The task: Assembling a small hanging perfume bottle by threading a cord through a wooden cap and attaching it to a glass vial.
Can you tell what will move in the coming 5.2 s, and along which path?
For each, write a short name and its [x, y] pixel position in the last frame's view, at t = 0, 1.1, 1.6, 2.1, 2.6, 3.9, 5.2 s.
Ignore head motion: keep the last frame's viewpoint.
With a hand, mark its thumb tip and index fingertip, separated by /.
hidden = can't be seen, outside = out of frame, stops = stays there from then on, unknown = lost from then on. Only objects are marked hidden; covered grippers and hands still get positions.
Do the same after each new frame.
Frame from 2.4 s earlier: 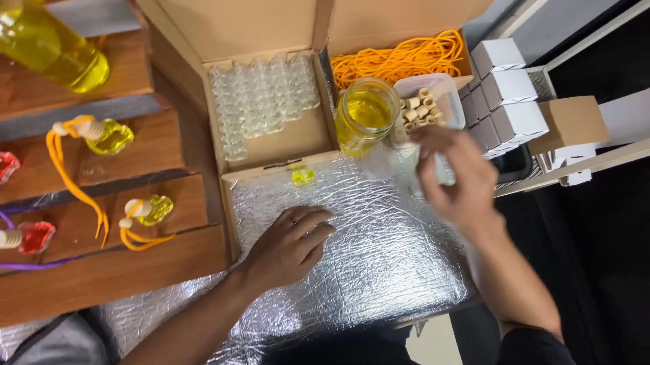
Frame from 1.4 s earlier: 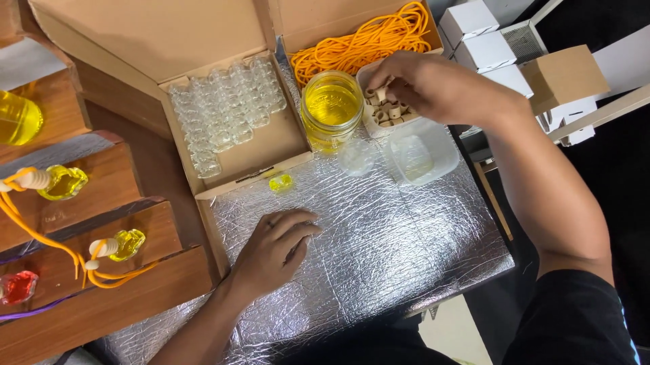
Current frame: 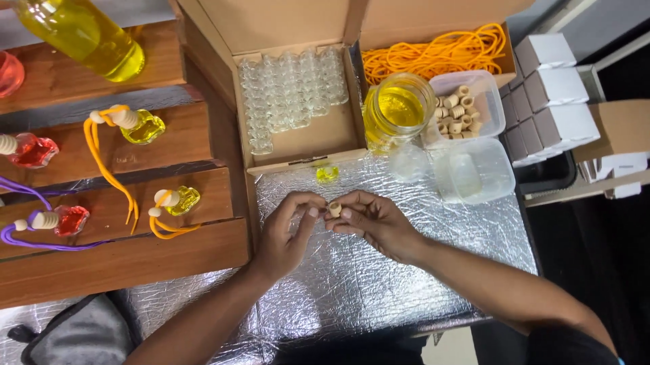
left hand: [310, 210]/[321, 202] [326, 223]/[325, 219] [336, 228]/[334, 216] [331, 227]/[338, 215] [327, 226]/[336, 210] [322, 224]/[336, 211] [320, 224]/[327, 209]
right hand: [343, 212]/[331, 205] [339, 228]/[336, 212] [337, 229]/[335, 209] [342, 227]/[338, 212] [338, 228]/[339, 214] [379, 51]/[395, 51] [355, 255]/[354, 249]

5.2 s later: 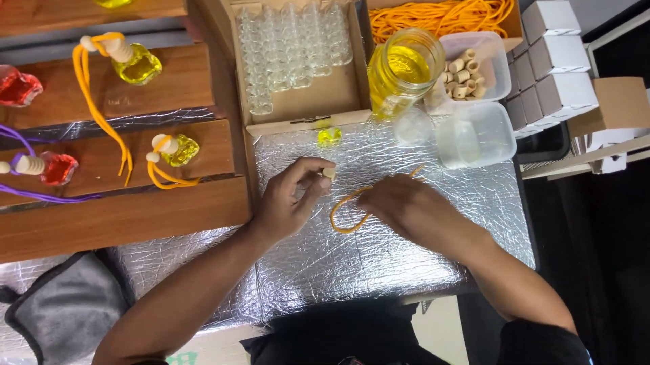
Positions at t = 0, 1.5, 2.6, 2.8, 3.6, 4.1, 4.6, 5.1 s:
orange cord: [340, 225] [366, 218] [365, 228] [365, 228] [363, 229] [363, 232] stops
right hand: [359, 213]/[358, 208] [361, 179]/[353, 170] [355, 176]/[353, 172] [356, 176]/[353, 172] [353, 181]/[351, 181] stops

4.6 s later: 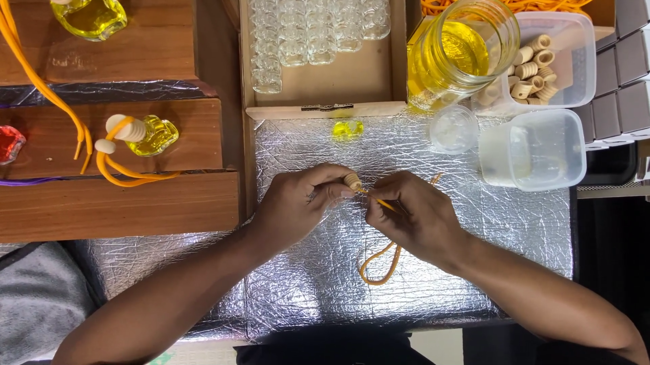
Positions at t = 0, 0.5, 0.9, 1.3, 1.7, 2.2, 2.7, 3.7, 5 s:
orange cord: [379, 265] [380, 264] [389, 261] [390, 258] [387, 258] [386, 259] [385, 260] [382, 226] [381, 263]
small wooden bead: hidden hidden hidden hidden hidden hidden [361, 183] [385, 146] [380, 128]
right hand: [373, 197]/[370, 197] [368, 194]/[367, 193] [372, 194]/[368, 190] [373, 189]/[367, 183] [376, 190]/[376, 181] [367, 193]/[365, 186] [373, 186]/[363, 183] [403, 159]/[399, 153] [377, 199]/[377, 200]

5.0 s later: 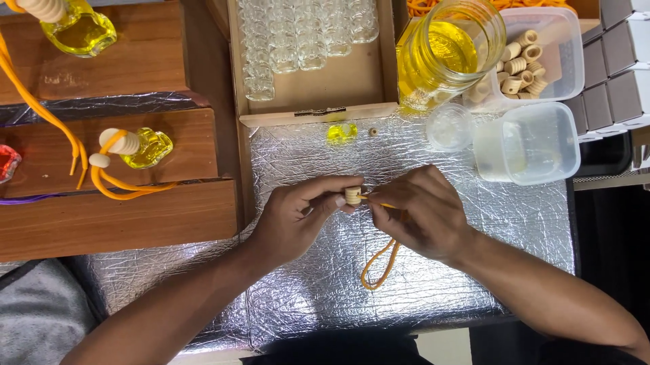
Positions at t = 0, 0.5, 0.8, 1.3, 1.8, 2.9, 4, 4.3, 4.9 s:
ribbed wooden cap: [352, 196] [352, 191] [351, 192] [358, 204] [357, 197] [361, 207] [355, 187] [360, 203] [368, 195]
orange cord: [380, 265] [380, 266] [381, 268] [388, 267] [384, 261] [382, 265] [372, 252] [390, 257] [387, 243]
left hand: [338, 201]/[357, 181] [338, 198]/[358, 176] [340, 197]/[358, 180] [354, 212]/[357, 191] [357, 214]/[360, 194] [358, 218]/[362, 197] [340, 193]/[342, 189] [346, 205]/[346, 200] [327, 196]/[333, 198]
right hand: [373, 201]/[372, 201] [373, 198]/[372, 202] [371, 200]/[368, 203] [369, 199]/[360, 194] [370, 190]/[358, 189] [369, 197]/[357, 196] [361, 201]/[362, 165] [361, 209]/[353, 188] [368, 197]/[362, 179]

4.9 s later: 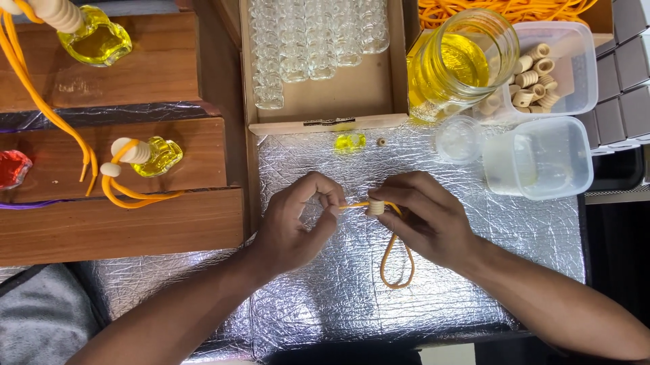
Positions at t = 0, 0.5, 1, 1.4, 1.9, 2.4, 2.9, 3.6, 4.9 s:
ribbed wooden cap: [376, 208] [374, 210] [372, 207] [373, 205] [367, 211] [375, 205] [380, 200] [376, 210] [386, 198]
orange cord: [394, 258] [398, 261] [395, 261] [390, 248] [389, 248] [392, 248] [390, 231] [391, 224] [391, 209]
left hand: [334, 208]/[339, 210] [350, 211]/[363, 202] [346, 214]/[358, 202] [342, 213]/[362, 200] [350, 211]/[359, 202] [353, 217]/[364, 204] [342, 228]/[366, 200] [355, 221]/[366, 206] [339, 233]/[368, 195]
right hand: [375, 210]/[370, 192] [372, 215]/[367, 197] [373, 212]/[368, 193] [375, 213]/[370, 192] [371, 221]/[367, 204] [377, 215]/[375, 195] [383, 209]/[382, 191] [379, 218]/[374, 200] [389, 205]/[388, 188]

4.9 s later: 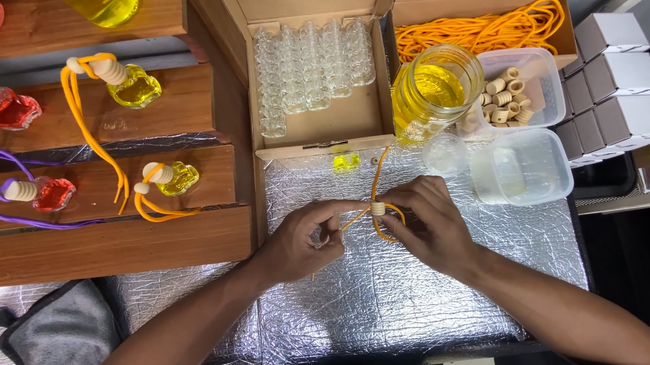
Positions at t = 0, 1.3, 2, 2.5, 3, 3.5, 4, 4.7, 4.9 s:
ribbed wooden cap: [378, 209] [393, 195] [366, 219] [368, 217] [370, 214] [371, 212] [377, 211] [363, 250] [358, 241]
orange cord: [383, 219] [393, 239] [387, 250] [389, 245] [388, 241] [387, 225] [390, 218] [354, 260] [349, 256]
left hand: [336, 243]/[361, 207] [341, 281]/[327, 289] [346, 225]/[353, 216] [341, 224]/[357, 212] [335, 228]/[359, 210] [330, 234]/[359, 205] [334, 229]/[361, 199] [356, 248]/[363, 225] [354, 238]/[355, 217]
right hand: [381, 216]/[379, 200] [392, 203]/[396, 183] [368, 227]/[364, 211] [370, 224]/[367, 207] [373, 221]/[369, 203] [374, 219]/[371, 200] [377, 218]/[375, 200] [366, 253]/[363, 241] [357, 255]/[355, 231]

